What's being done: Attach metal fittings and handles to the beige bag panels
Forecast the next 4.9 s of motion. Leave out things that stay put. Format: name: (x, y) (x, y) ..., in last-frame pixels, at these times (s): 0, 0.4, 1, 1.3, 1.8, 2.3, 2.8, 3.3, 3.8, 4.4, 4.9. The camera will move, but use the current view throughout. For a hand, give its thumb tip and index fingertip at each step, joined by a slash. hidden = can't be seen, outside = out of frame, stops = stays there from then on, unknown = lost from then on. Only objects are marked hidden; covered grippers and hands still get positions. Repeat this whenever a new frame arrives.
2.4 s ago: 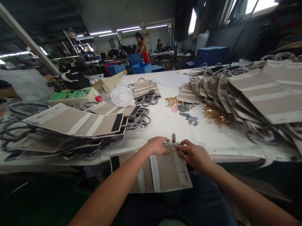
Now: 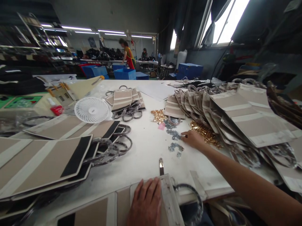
beige-lined burgundy bag panel with handles: (122, 213) outside outside outside outside outside outside outside outside outside outside
slim hand tool with dark tip: hidden hidden hidden hidden hidden hidden hidden hidden hidden (189, 174) (179, 203)
small silver metal backing plate: hidden (182, 139) (175, 187) (165, 192) (164, 193) (163, 189) (164, 187) (167, 188) (169, 191) stops
small silver metal backing plate: hidden hidden hidden hidden hidden hidden hidden hidden hidden (180, 180) (172, 202)
left hand: (156, 198)/(163, 183) (159, 202)/(164, 186) (162, 207)/(164, 189) (162, 208)/(163, 190) (161, 208)/(164, 191) (161, 202)/(164, 188) (164, 192)/(165, 189) (164, 192)/(166, 189) (163, 192)/(167, 190) (169, 197)/(167, 190) (167, 197)/(166, 190)
right hand: (183, 138)/(182, 135) (182, 140)/(183, 140) (179, 181)/(176, 181) (169, 191)/(166, 190) (168, 190)/(166, 189) (167, 188)/(166, 187) (167, 185)/(167, 186) (171, 186)/(171, 188) (179, 163)/(178, 160) (180, 183)/(178, 181) (174, 210)/(167, 213)

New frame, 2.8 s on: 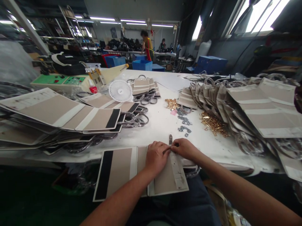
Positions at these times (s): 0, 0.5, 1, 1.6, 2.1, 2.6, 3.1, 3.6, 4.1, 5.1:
slim hand tool with dark tip: hidden hidden hidden (192, 141) (180, 158) (183, 156) (182, 143) (176, 142) (165, 142) (183, 141)
small silver metal backing plate: hidden hidden hidden (183, 148) (174, 161) (176, 162) (176, 166) stops
left hand: (170, 151)/(171, 149) (170, 151)/(171, 150) (169, 151)/(172, 150) (173, 155)/(172, 150) (172, 154)/(172, 151) (171, 153)/(172, 150) (171, 152)/(171, 150) (168, 148)/(167, 147) (169, 146)/(166, 145) (170, 148)/(166, 149)
right hand: (173, 148)/(172, 150) (176, 149)/(175, 151) (185, 137)/(184, 135) (183, 145)/(181, 146) (176, 161)/(171, 163) (176, 156)/(177, 160) (190, 125)/(191, 135) (168, 132)/(172, 142) (155, 141)/(165, 149) (176, 131)/(182, 142)

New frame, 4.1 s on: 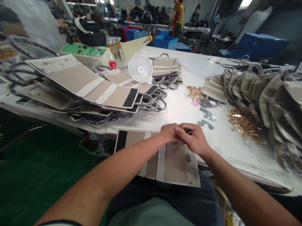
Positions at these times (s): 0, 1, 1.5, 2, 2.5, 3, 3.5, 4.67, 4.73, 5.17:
beige-lined burgundy bag panel with handles: (154, 158) (157, 157) (153, 158) (148, 160) (156, 157) (156, 156) (156, 155) (155, 157) (155, 157) (162, 161)
slim hand tool with dark tip: (188, 132) (210, 136) (204, 136) (197, 137) (205, 137) (212, 147) (207, 156) (205, 157) (206, 159) hidden
right hand: (175, 128)/(185, 139) (205, 123)/(207, 137) (129, 81)/(123, 82) (195, 127)/(196, 139) (198, 126)/(200, 139) (213, 132)/(215, 144) (218, 141)/(218, 153) (205, 146)/(209, 160) (207, 147)/(209, 162) unknown

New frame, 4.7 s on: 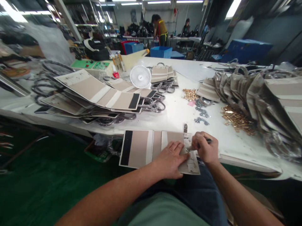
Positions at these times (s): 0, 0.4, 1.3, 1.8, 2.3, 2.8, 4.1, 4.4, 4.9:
beige-lined burgundy bag panel with handles: (158, 151) (164, 151) (191, 155) (185, 150) (182, 150) (184, 150) (202, 158) (207, 156) (207, 155)
slim hand tool with dark tip: (199, 144) hidden hidden hidden hidden hidden (190, 127) (193, 136) (184, 137)

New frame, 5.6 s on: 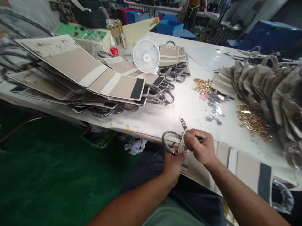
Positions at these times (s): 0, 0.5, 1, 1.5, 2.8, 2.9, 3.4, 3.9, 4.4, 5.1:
beige-lined burgundy bag panel with handles: (224, 168) (229, 171) (232, 177) (222, 158) (217, 158) (215, 156) (215, 157) (221, 167) (221, 173) (219, 170)
slim hand tool with dark tip: (194, 141) (210, 152) (198, 141) hidden (226, 118) (224, 117) (227, 127) (243, 127) (209, 148) (196, 134)
small silver metal backing plate: hidden hidden hidden hidden hidden hidden (211, 118) (220, 116) (184, 132) (183, 132)
left hand: (188, 153)/(186, 152) (189, 154)/(185, 153) (179, 153)/(170, 141) (190, 156)/(188, 135) (177, 146)/(185, 132) (176, 146)/(184, 132) (176, 144)/(185, 131) (184, 148)/(187, 132) (184, 147)/(188, 133) (185, 133)/(184, 129)
right hand: (186, 135)/(193, 149) (208, 137)/(210, 153) (195, 138)/(191, 138) (190, 143)/(185, 144) (220, 118)/(218, 115) (218, 117)/(216, 114) (217, 116)/(215, 117) (223, 117)/(221, 119) (193, 136)/(189, 136) (191, 136)/(190, 136)

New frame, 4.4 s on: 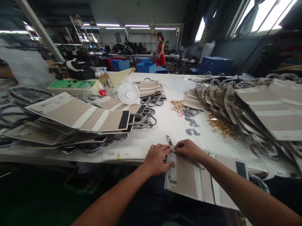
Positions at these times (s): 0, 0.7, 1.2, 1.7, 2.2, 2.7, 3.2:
slim hand tool with dark tip: (193, 158) (181, 148) (183, 145) (187, 144) (182, 141) (173, 139) hidden
left hand: (173, 163)/(173, 149) (171, 149)/(170, 146) (174, 149)/(173, 149) (174, 150)/(173, 148) stops
right hand: (178, 151)/(175, 151) (177, 151)/(176, 151) (178, 146)/(179, 148) (197, 127)/(198, 138) (179, 128)/(183, 141) (170, 129)/(176, 142) unknown

